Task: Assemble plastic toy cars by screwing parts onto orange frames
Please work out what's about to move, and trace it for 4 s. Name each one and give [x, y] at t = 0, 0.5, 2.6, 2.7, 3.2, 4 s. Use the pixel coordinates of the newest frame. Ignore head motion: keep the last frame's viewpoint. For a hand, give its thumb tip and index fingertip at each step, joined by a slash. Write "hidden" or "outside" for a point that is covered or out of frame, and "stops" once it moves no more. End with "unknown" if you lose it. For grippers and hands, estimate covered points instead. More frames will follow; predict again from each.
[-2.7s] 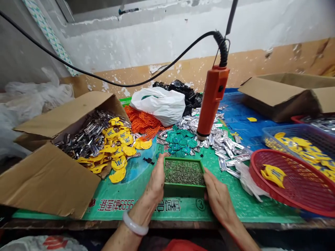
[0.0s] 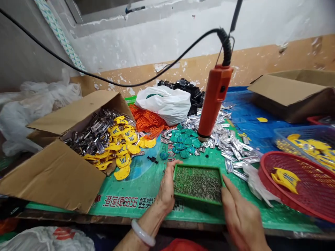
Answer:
green screw tray: [198, 184] [198, 190] [204, 176] stops
right hand: [223, 191]/[220, 175] [223, 187]/[216, 178] [223, 173]/[219, 177] [223, 172]/[219, 176] [221, 175]/[220, 181] [174, 159]/[174, 161]

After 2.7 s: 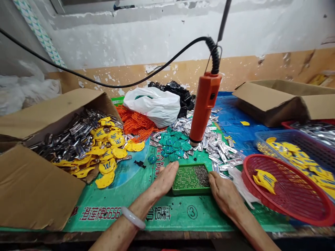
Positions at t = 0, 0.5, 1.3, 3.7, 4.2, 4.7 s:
orange plastic car frame: hidden hidden hidden hidden [154, 189] [151, 195]
teal plastic car part: hidden hidden hidden [159, 157] [159, 173] [156, 181]
left hand: [179, 163]/[183, 162] [183, 165]/[183, 163] [147, 162]/[149, 168] unknown
right hand: [210, 175]/[207, 179] [209, 178]/[208, 183] [162, 162]/[163, 165] [159, 157]/[160, 155] [159, 175]/[157, 170] [155, 187]/[151, 179]

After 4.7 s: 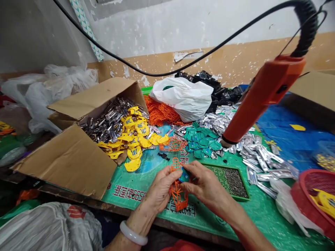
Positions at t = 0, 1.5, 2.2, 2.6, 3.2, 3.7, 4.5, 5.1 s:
orange electric screwdriver: [259, 99] [259, 99] [259, 99] [259, 99] [262, 104] [267, 131] [264, 134] [262, 134]
orange plastic car frame: [178, 188] [175, 175] [174, 179] [175, 185] [177, 187] [178, 188] [186, 193] [186, 193]
teal plastic car part: [183, 175] [182, 180] [179, 186] [177, 184] [178, 184] [179, 186] [187, 190] [187, 190]
left hand: [182, 170]/[183, 167] [177, 172]/[177, 167] [184, 183]/[181, 172] [180, 181]/[177, 172] [181, 181]/[177, 172] [182, 182]/[179, 174] [190, 186]/[186, 176] [190, 186]/[187, 176]
right hand: [182, 181]/[177, 172] [180, 186]/[182, 174] [178, 193]/[179, 180] [258, 157]/[303, 134] [222, 131]/[229, 128] [223, 143]/[232, 137] [222, 146]/[229, 137] [221, 147]/[228, 140]

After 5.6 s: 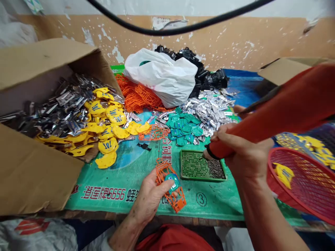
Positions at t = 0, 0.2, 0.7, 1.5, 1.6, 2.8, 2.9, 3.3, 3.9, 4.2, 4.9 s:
orange electric screwdriver: [277, 115] [255, 145] [220, 162] [215, 165] [215, 166] [302, 123] [292, 122] [269, 120] [259, 121] [258, 120] [248, 159]
orange plastic car frame: [171, 185] [171, 187] [171, 186] [171, 185] [171, 186] [170, 190] [173, 188] [172, 186] [169, 183] [168, 184] [166, 181]
teal plastic car part: [172, 182] [174, 184] [173, 183] [173, 183] [173, 183] [171, 183] [174, 183] [173, 183] [171, 180] [169, 179] [167, 177]
left hand: [175, 180]/[173, 169] [176, 183]/[174, 170] [177, 181]/[174, 169] [176, 183]/[175, 169] [177, 185]/[175, 170] [175, 184]/[174, 172] [176, 185]/[175, 174] [175, 182]/[176, 174] [174, 180]/[172, 173] [171, 178]/[169, 171] [169, 176]/[167, 166]
right hand: [218, 132]/[227, 125] [228, 144]/[243, 108] [206, 168]/[222, 124] [201, 172]/[216, 132] [201, 173]/[215, 133] [222, 141]/[241, 114] unknown

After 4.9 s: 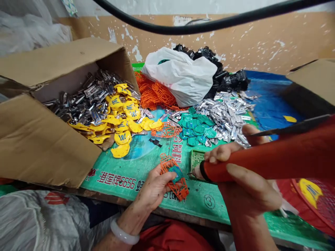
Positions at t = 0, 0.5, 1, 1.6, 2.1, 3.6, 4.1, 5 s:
orange electric screwdriver: [277, 159] [270, 155] [270, 156] [267, 158] [260, 158] [258, 156] [265, 151] [295, 127]
right hand: [225, 163]/[248, 128] [216, 163]/[238, 129] [213, 164]/[236, 130] [208, 163]/[226, 133] [204, 163]/[206, 158] [203, 161]/[222, 133] [197, 164]/[215, 134] [230, 138]/[237, 139]

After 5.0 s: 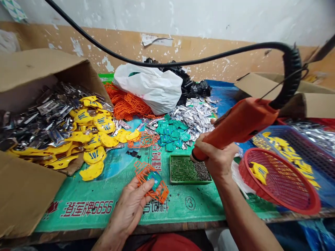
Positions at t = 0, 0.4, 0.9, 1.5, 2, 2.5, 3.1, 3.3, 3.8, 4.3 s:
orange electric screwdriver: [236, 127] [230, 128] [227, 128] [237, 125] [217, 164] [209, 163] [207, 164] stops
orange plastic car frame: [152, 182] [154, 185] [155, 185] [159, 187] stops
teal plastic car part: [154, 180] [156, 182] [156, 182] [160, 183] [158, 182] stops
left hand: [155, 179]/[152, 168] [159, 181]/[155, 171] [157, 182]/[155, 174] [157, 182]/[159, 175] stops
right hand: [196, 141]/[201, 141] [193, 142]/[197, 142] [192, 142]/[196, 141] [196, 139]/[202, 139] [195, 174]/[205, 131] [184, 176]/[194, 136] [174, 176]/[190, 137] stops

